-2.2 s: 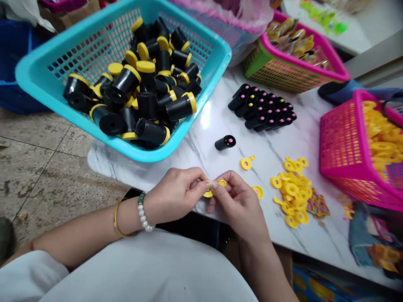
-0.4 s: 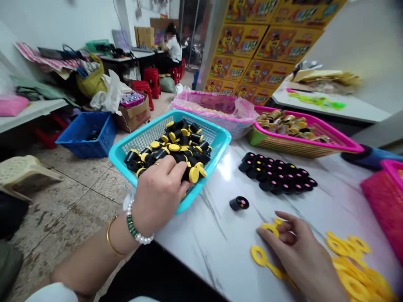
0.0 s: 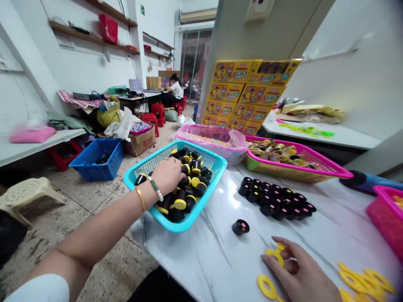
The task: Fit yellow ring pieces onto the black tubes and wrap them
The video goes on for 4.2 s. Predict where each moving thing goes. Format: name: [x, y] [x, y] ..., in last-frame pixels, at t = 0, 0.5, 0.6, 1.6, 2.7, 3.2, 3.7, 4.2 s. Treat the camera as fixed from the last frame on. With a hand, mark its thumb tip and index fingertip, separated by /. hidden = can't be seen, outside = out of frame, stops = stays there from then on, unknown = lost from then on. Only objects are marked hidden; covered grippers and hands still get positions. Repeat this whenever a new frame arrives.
black tube: [241, 227] [241, 227] [240, 227] [226, 275] [225, 276] [228, 281] [224, 273] [177, 215]
yellow ring lid: [275, 255] [272, 257] [271, 254] [234, 276] [234, 273] [234, 279] [231, 274] [186, 217]
left hand: [183, 174]/[178, 167] [250, 257]/[238, 216] [247, 245]/[240, 220] [235, 284]/[223, 279] [236, 286]/[233, 272] [232, 290]/[235, 285] [235, 290]/[232, 291] [193, 236]/[189, 220]
right hand: [265, 251]/[272, 242] [267, 249]/[271, 248] [266, 249]/[272, 252] [228, 261]/[236, 270] [230, 259]/[236, 261] [225, 274]/[236, 267] [223, 274]/[233, 269] [278, 296]/[275, 285]

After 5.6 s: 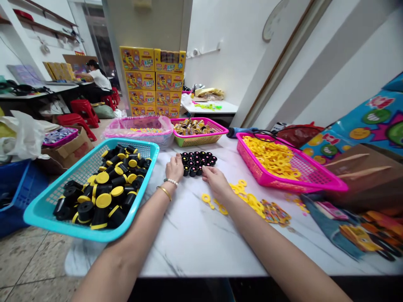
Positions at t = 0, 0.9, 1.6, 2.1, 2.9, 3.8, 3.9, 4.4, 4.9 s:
black tube: hidden hidden hidden [178, 211] [159, 233] [191, 255] [192, 253] [192, 266] [191, 264]
yellow ring lid: [207, 199] [207, 199] [207, 199] [207, 199] [208, 217] [207, 260] [202, 257] [201, 259] [197, 256]
left hand: [179, 154]/[180, 160] [182, 153]/[188, 164] [178, 154]/[189, 163] [167, 183]/[177, 186] [154, 241]/[155, 231] [180, 260]/[180, 244] [180, 259]/[182, 243] [187, 270]/[185, 267] [182, 252]/[182, 265]
right hand: [201, 165]/[202, 169] [194, 166]/[198, 165] [188, 164]/[190, 163] [179, 187]/[179, 184] [205, 229]/[203, 221] [193, 258]/[191, 250] [186, 257]/[185, 245] [178, 250]/[187, 249] [179, 247]/[188, 248]

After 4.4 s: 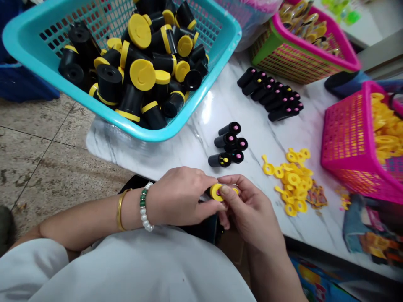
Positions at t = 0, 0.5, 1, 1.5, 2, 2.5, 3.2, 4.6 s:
black tube: [208, 193] [209, 191] [209, 189] [209, 189] [207, 187] [177, 148] [153, 110] [153, 110]
yellow ring lid: [219, 192] [218, 189] [217, 189] [217, 188] [215, 187] [191, 152] [152, 115] [152, 115]
black tube: [220, 160] [220, 160] [220, 160] [220, 160] [220, 160] [220, 160] [217, 159] [210, 184]
yellow ring lid: hidden hidden hidden hidden hidden hidden [250, 180] [217, 184]
left hand: [220, 202]/[215, 197] [224, 188]/[217, 197] [220, 201]/[223, 186] [212, 193]/[221, 186] [209, 196]/[221, 191] [196, 168]/[219, 141] [221, 172]/[222, 157] [211, 191]/[207, 183]
right hand: [218, 183]/[220, 183] [221, 181]/[223, 184] [233, 189]/[228, 185] [214, 193]/[216, 189] [224, 194]/[226, 192] [259, 181]/[252, 184] [259, 178]/[256, 177] [223, 173]/[226, 179]

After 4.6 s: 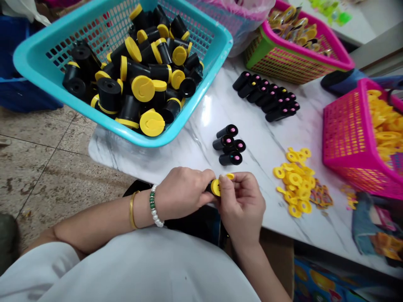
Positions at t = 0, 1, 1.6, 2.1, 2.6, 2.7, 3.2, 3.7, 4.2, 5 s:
black tube: [210, 186] [208, 182] [210, 187] [211, 193] [206, 197] [199, 187] [151, 102] stops
yellow ring lid: [218, 186] [218, 181] [218, 182] [219, 191] [214, 198] [207, 190] [169, 109] stops
black tube: [231, 159] [231, 159] [231, 159] [231, 159] [231, 159] [231, 159] [231, 159] [236, 159] [236, 159] [223, 185]
yellow ring lid: hidden hidden hidden hidden hidden hidden [273, 166] [242, 173] [249, 171] [241, 193]
left hand: [212, 193]/[208, 185] [217, 196]/[216, 196] [224, 203]/[222, 181] [221, 202]/[224, 191] [218, 208]/[218, 200] [212, 200]/[223, 191] [224, 159]/[243, 122] [234, 171]/[223, 160] [237, 175]/[225, 158] [222, 193]/[217, 181]
right hand: [222, 175]/[226, 181] [221, 188]/[219, 181] [225, 190]/[226, 184] [241, 185]/[229, 189] [223, 197]/[223, 192] [239, 203]/[233, 199] [263, 178]/[264, 170] [240, 174]/[242, 172] [249, 171]/[241, 161] [246, 189]/[238, 181]

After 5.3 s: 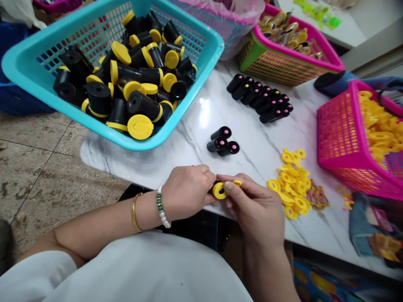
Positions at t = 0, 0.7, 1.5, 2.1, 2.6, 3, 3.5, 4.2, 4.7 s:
black tube: [214, 186] [215, 189] [214, 192] [220, 192] [218, 188] [215, 185] [209, 177] [116, 64] hidden
yellow ring lid: [220, 190] [222, 187] [221, 190] [226, 191] [225, 190] [225, 193] [223, 178] [134, 67] hidden
black tube: [230, 148] [230, 148] [230, 148] [230, 148] [230, 148] [230, 148] [230, 148] [234, 154] [209, 174]
left hand: [219, 197]/[209, 185] [219, 197]/[210, 186] [218, 184]/[216, 200] [224, 198]/[220, 188] [227, 195]/[221, 192] [224, 196]/[218, 190] [232, 194]/[240, 173] [142, 75]/outside [209, 179]/[220, 162]
right hand: [222, 181]/[219, 175] [223, 177]/[219, 175] [223, 178]/[228, 186] [234, 191]/[240, 193] [227, 189]/[231, 186] [221, 190]/[228, 188] [244, 157]/[253, 142] [234, 157]/[236, 149] [226, 192]/[232, 169]

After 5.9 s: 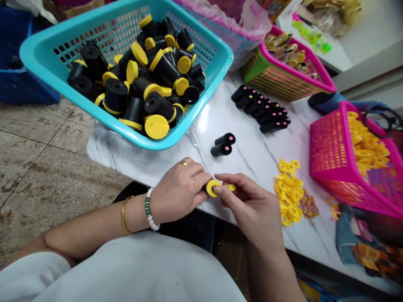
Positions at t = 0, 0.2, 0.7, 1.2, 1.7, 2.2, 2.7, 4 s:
left hand: [211, 189]/[209, 186] [210, 189]/[209, 186] [214, 189]/[208, 187] [210, 191]/[205, 187] [223, 195]/[206, 191] [218, 196]/[215, 182] [217, 194]/[213, 189] [226, 157]/[216, 142]
right hand: [214, 186]/[214, 179] [215, 183]/[215, 183] [217, 181]/[218, 182] [220, 183]/[222, 187] [217, 182]/[220, 185] [228, 179]/[224, 176] [210, 183]/[219, 182] [237, 180]/[232, 175]

